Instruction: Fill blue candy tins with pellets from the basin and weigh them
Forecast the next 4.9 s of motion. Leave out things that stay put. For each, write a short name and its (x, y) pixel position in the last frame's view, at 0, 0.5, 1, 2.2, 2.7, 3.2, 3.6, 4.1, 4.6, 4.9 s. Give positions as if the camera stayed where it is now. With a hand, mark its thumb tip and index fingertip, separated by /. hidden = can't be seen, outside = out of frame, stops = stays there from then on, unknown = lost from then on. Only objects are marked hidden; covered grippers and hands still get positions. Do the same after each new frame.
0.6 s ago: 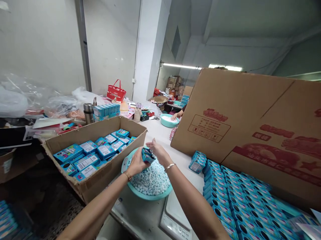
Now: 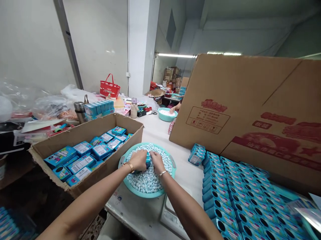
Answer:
blue candy tin: (148, 157) (146, 150) (146, 150) (130, 159) (137, 153) (147, 150) (146, 154) (148, 154) (199, 188) (198, 191)
blue candy tin: (147, 163) (144, 154) (145, 155) (129, 174) (139, 161) (146, 157) (145, 162) (146, 164) (190, 199) (187, 201)
left hand: (143, 168)/(147, 157) (149, 158)/(144, 146) (148, 161)/(145, 147) (135, 180)/(129, 158) (143, 167)/(138, 150) (148, 163)/(147, 147) (148, 168)/(145, 150) (151, 168)/(146, 150) (195, 209)/(188, 186) (191, 211)/(187, 195)
right hand: (150, 150)/(148, 153) (150, 133)/(146, 139) (153, 134)/(149, 139) (144, 182)/(144, 172) (156, 143)/(155, 146) (159, 135)/(158, 138) (152, 146)/(151, 148) (160, 144)/(159, 147) (222, 179)/(223, 180) (223, 188)/(223, 189)

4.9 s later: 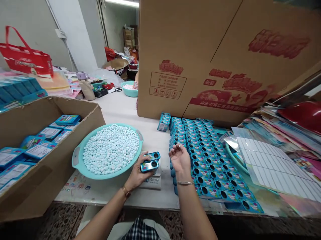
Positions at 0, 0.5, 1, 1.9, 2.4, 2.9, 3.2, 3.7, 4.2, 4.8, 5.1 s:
blue candy tin: (152, 157) (148, 158) (146, 159) (146, 159) (146, 159) (158, 156) (170, 149) (166, 151) (162, 150) (162, 153) (160, 151)
blue candy tin: (149, 167) (150, 167) (116, 193) (111, 189) stops
handful of pale blue pellets: hidden hidden hidden (131, 134) (174, 149) (175, 155) (172, 156) (170, 157) stops
left hand: (154, 172)/(151, 162) (153, 172)/(150, 154) (121, 197)/(121, 182) (112, 198)/(99, 184) (139, 174)/(136, 156) (152, 160)/(156, 155) (160, 155)/(165, 152) (158, 154)/(163, 152) (157, 154)/(160, 150) (155, 154)/(159, 152) (154, 152)/(158, 150)
right hand: (179, 144)/(178, 146) (153, 134)/(151, 138) (127, 145)/(130, 147) (130, 127)/(132, 129) (176, 139)/(176, 140) (177, 149)/(177, 148) (174, 149)/(174, 148) (173, 149)/(173, 147) (173, 149)/(174, 148) (170, 151)/(171, 149) (173, 150)/(173, 149)

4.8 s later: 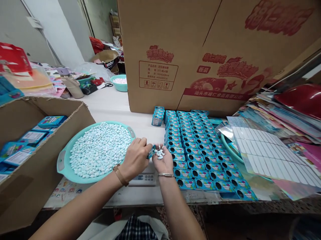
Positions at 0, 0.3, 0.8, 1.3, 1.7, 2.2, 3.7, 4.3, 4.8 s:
blue candy tin: (151, 152) (149, 149) (150, 150) (149, 148) (148, 150) (140, 153) (146, 152) (151, 129) (157, 124)
handful of pale blue pellets: (160, 153) (162, 154) (161, 155) (162, 155) (173, 153) (175, 157) hidden (183, 155) (180, 158)
left hand: (145, 152)/(150, 150) (145, 151)/(149, 147) (145, 152)/(148, 150) (148, 149)/(148, 145) (148, 153)/(146, 147) (130, 143)/(125, 126) (146, 156)/(147, 143) (154, 119)/(152, 120) (143, 140)/(144, 132)
right hand: (163, 147)/(163, 145) (165, 146)/(165, 146) (166, 145)/(164, 146) (163, 146)/(164, 147) (175, 145)/(175, 145) (175, 146)/(177, 147) (153, 141)/(152, 141) (183, 143)/(177, 143) (180, 145)/(178, 147)

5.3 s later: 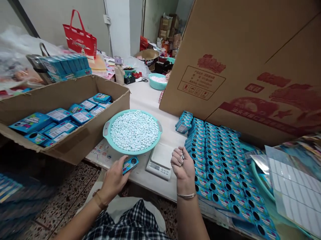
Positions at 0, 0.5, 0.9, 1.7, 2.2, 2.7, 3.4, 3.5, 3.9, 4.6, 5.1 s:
blue candy tin: (129, 165) (169, 151) (174, 145) (171, 144) (172, 148) (172, 144) (171, 147) (172, 147) stops
handful of pale blue pellets: (182, 159) (199, 166) (192, 158) (185, 144) (182, 140) hidden hidden hidden hidden hidden hidden
left hand: (130, 169)/(128, 157) (167, 154)/(169, 148) (153, 141)/(151, 125) (170, 151)/(172, 137) (173, 152)/(174, 145) (155, 131)/(157, 123) (172, 149)/(172, 137) (171, 153)/(171, 142) (170, 155)/(171, 144) (159, 143)/(159, 139) (169, 155)/(169, 148)
right hand: (181, 147)/(183, 150) (199, 155)/(201, 157) (197, 151)/(197, 150) (190, 135)/(189, 137) (186, 134)/(183, 135) (210, 146)/(210, 147) (193, 139)/(191, 140) (190, 138)/(187, 139) (188, 139)/(185, 140) (211, 151)/(209, 152) (194, 148)/(192, 148)

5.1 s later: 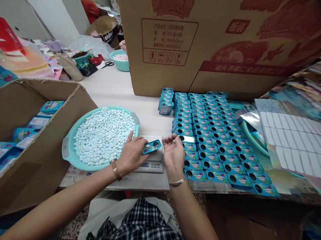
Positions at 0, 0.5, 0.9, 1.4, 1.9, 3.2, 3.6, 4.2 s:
blue candy tin: (151, 147) (165, 143) (162, 141) (152, 143) (144, 147) (162, 117) stops
left hand: (150, 153)/(149, 145) (163, 144)/(161, 142) (158, 144)/(157, 140) (149, 148)/(149, 141) (132, 145)/(131, 126) (164, 107)/(161, 109) (162, 100)/(161, 102) (125, 79)/(140, 89)
right hand: (177, 135)/(175, 136) (175, 133)/(173, 132) (174, 133)/(174, 133) (183, 134)/(184, 132) (190, 135)/(187, 137) (198, 138)/(190, 141) (213, 142)/(201, 145) (180, 134)/(175, 141)

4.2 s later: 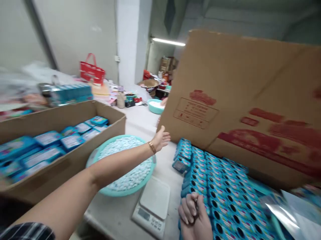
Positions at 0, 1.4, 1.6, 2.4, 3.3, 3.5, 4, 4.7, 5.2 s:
blue candy tin: hidden (43, 146) (8, 140) (94, 214) (77, 182) (80, 168) (108, 157) (123, 147) (122, 143)
blue candy tin: hidden (66, 137) (55, 118) hidden (82, 185) (89, 177) (109, 161) (119, 152) (119, 148)
left hand: (165, 127)/(170, 136) (43, 150)/(46, 144) outside/(7, 132) (77, 238)/outside (81, 192)/(86, 172) (89, 168)/(83, 158) (112, 165)/(119, 152) (121, 158)/(118, 139) (120, 156)/(119, 135)
right hand: (201, 196)/(194, 201) (67, 144)/(71, 136) (53, 126)/(58, 116) unknown

